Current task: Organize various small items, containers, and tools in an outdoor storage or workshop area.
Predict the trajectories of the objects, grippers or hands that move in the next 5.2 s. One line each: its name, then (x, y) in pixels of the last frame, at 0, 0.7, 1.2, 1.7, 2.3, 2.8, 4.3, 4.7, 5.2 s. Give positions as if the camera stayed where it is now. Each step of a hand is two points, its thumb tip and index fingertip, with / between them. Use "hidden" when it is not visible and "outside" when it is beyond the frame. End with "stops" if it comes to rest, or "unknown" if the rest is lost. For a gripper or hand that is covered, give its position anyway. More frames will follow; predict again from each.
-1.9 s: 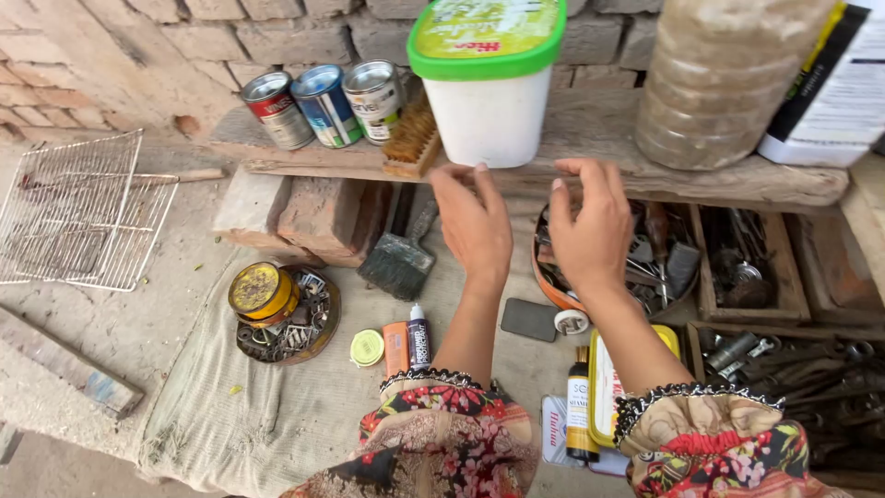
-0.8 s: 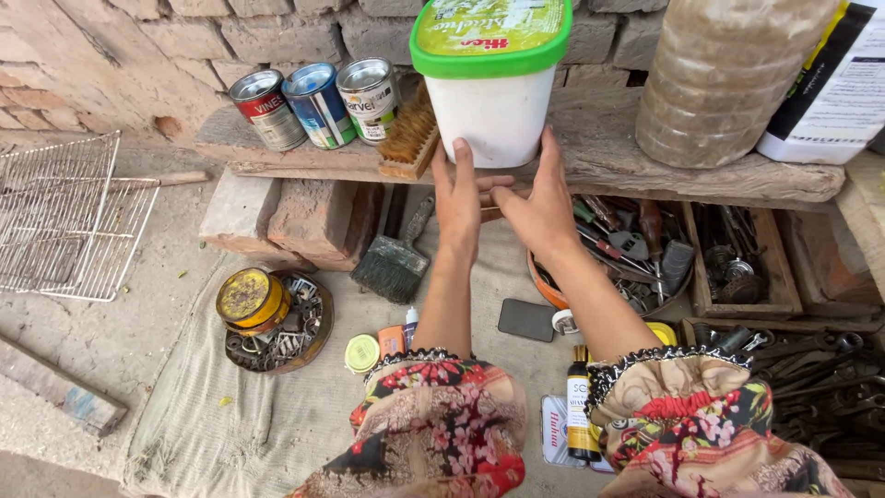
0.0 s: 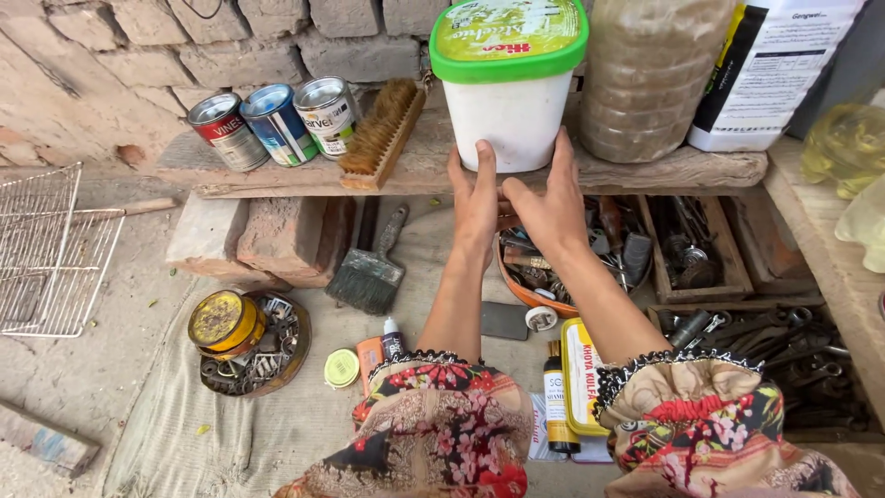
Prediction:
white tub with green lid: (507, 83) (513, 82) (519, 80) (512, 107) stops
dark grey rag: hidden hidden hidden hidden (410, 419) (410, 419) (410, 419) (410, 419) (389, 404)
left hand: (481, 143)/(457, 145) (494, 144)/(458, 142) (503, 154)/(464, 140) (520, 225)/(491, 218) (552, 372)/(541, 337) (520, 420)/(499, 379) (503, 424)/(492, 378) (490, 408)/(477, 374) (464, 397)/(455, 371)
right hand: (508, 183)/(565, 126) (511, 188)/(569, 129) (519, 193)/(577, 125) (548, 259)/(577, 208) (550, 401)/(559, 345) (551, 401)/(557, 351) (501, 422)/(512, 395) (490, 408)/(489, 383) (474, 424)/(480, 393)

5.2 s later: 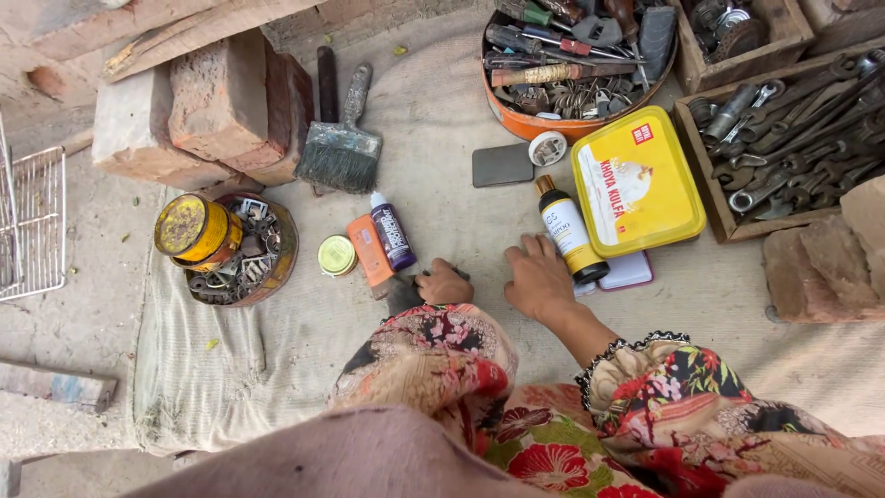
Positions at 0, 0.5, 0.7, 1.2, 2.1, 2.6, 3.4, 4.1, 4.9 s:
wooden scrub brush: outside outside outside outside outside (393, 22) (491, 202) (468, 225) (402, 228)
dark grey rag: (409, 292) (401, 311) (423, 292) (421, 325) (421, 325) (421, 325) (414, 292) (405, 302) (368, 314)
left hand: (493, 269)/(475, 246) (475, 242)/(463, 224) (434, 229)/(425, 213) (272, 68)/(275, 71) outside (305, 129)/(335, 122) (484, 297)/(467, 262) (431, 331)/(445, 291) (259, 293)/(253, 261)
right hand: (512, 287)/(510, 253) (490, 254)/(495, 243) (458, 236)/(457, 233) (303, 52)/(322, 75) outside (346, 147)/(346, 135) (527, 253)/(534, 241) (468, 302)/(496, 270) (297, 290)/(318, 259)

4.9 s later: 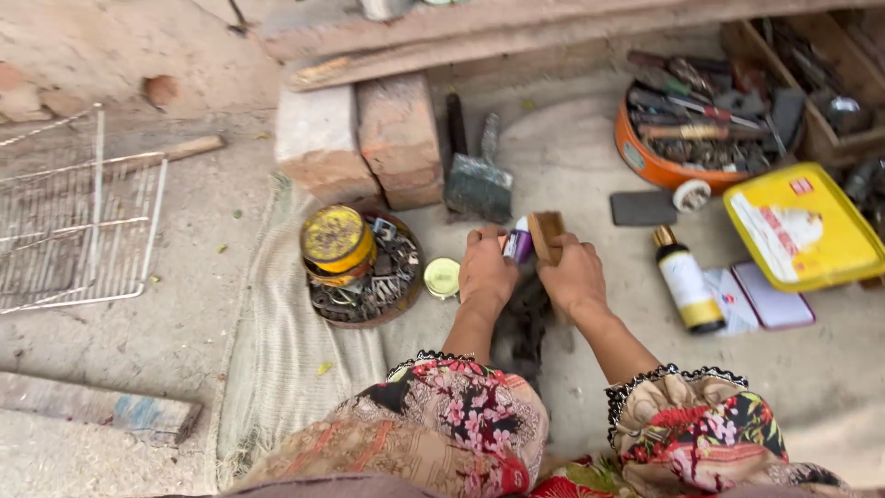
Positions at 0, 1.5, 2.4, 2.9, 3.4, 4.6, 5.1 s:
wooden scrub brush: (548, 242) (569, 286) stops
blue Boss paint can: hidden outside outside (474, 60) (480, 219) (453, 221) (453, 221)
white and green Marvel paint can: hidden outside outside (539, 29) (520, 203) hidden hidden
red paint can: outside outside outside outside outside outside (440, 115)
left hand: (505, 263)/(500, 232) outside outside/(432, 2) (501, 78)/(445, 73) (468, 208)/(460, 235) outside (468, 120)/(408, 109)
right hand: (541, 265)/(558, 238) outside outside (513, 74)/(565, 30) (522, 213)/(552, 200) (398, 23)/outside (475, 137)/(472, 114)

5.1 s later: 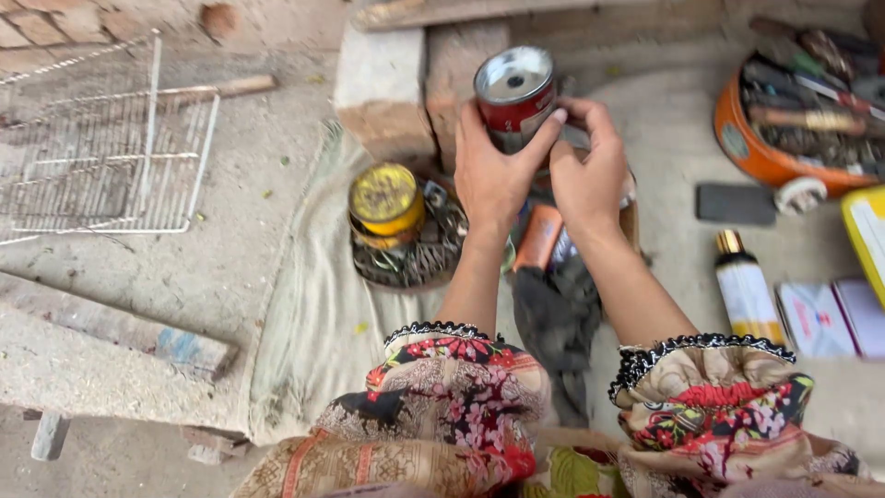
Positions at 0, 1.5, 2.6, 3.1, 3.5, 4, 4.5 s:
red paint can: (516, 97) (627, 264) (694, 269) stops
black tub with yellow Khoya Kulfa lid: (870, 242) (870, 242) outside (784, 229) (591, 250) (537, 237) (565, 281)
dark grey rag: (556, 321) (556, 321) (556, 321) (584, 335) (548, 363) (588, 323) (611, 267)
left hand: (561, 120)/(482, 93) (677, 302)/(594, 268) (665, 302)/(641, 288) (590, 340)/(571, 303) (503, 309)/(511, 308) (540, 253)/(546, 248) (518, 283)/(500, 267)
right hand: (561, 136)/(562, 107) (800, 350)/(794, 348) outside (837, 282)/(827, 299) (625, 303)/(621, 299) (592, 302)/(546, 303) (654, 268)/(663, 239)

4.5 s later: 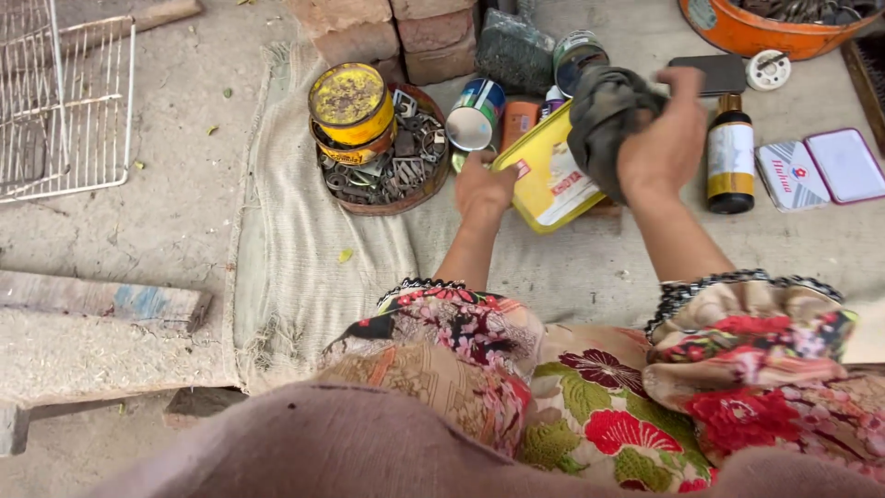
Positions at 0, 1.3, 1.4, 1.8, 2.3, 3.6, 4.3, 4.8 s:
black tub with yellow Khoya Kulfa lid: (556, 169) (548, 161) (573, 149) (555, 160) (557, 156) (571, 194) (570, 185) (564, 164)
dark grey rag: (608, 122) (566, 134) (555, 130) (575, 142) (590, 145) (508, 133) (654, 160) (640, 148)
left hand: (515, 166)/(494, 157) (500, 130)/(491, 154) (497, 134)/(491, 153) (497, 147)/(487, 150) (498, 173)/(487, 148) (519, 186)/(489, 161) (527, 178)/(507, 164) (488, 156)/(507, 180)
right hand: (647, 120)/(653, 90) (570, 155)/(591, 118) (552, 159)/(568, 124) (581, 174)/(598, 133) (590, 169)/(574, 166) (530, 149)/(515, 116) (684, 141)/(674, 135) (664, 136)/(668, 121)

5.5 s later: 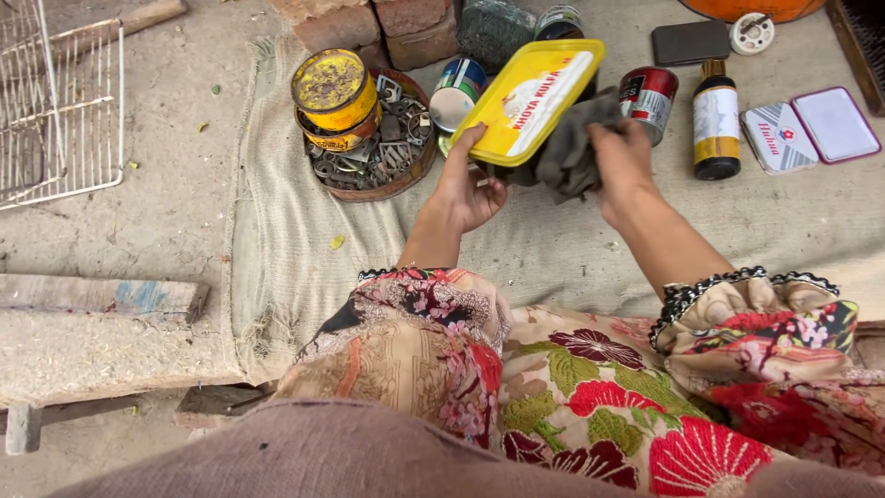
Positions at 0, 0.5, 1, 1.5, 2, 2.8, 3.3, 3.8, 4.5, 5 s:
black tub with yellow Khoya Kulfa lid: (531, 107) (570, 123) (515, 88) (548, 82) (547, 91) (551, 72) (531, 84) (527, 84) (549, 70) (539, 77)
dark grey rag: (575, 147) (571, 150) (567, 153) (595, 126) (571, 152) (593, 126) (602, 117) (599, 100) (571, 155) (545, 197)
left hand: (476, 124)/(499, 163) (493, 127)/(521, 164) (468, 130)/(495, 151) (496, 123)/(516, 153) (552, 106)/(492, 117) (518, 96)/(516, 109) (532, 125)/(479, 109) (535, 124)/(482, 106) (546, 119)/(492, 89) (533, 129)/(485, 97)
right hand: (587, 128)/(603, 115) (626, 106)/(580, 105) (585, 120)/(551, 117) (621, 80)/(569, 83) (589, 116)/(566, 115) (614, 106)/(612, 91) (633, 93)/(623, 89) (595, 118)/(664, 71) (602, 129)/(623, 87) (541, 180)/(541, 160)

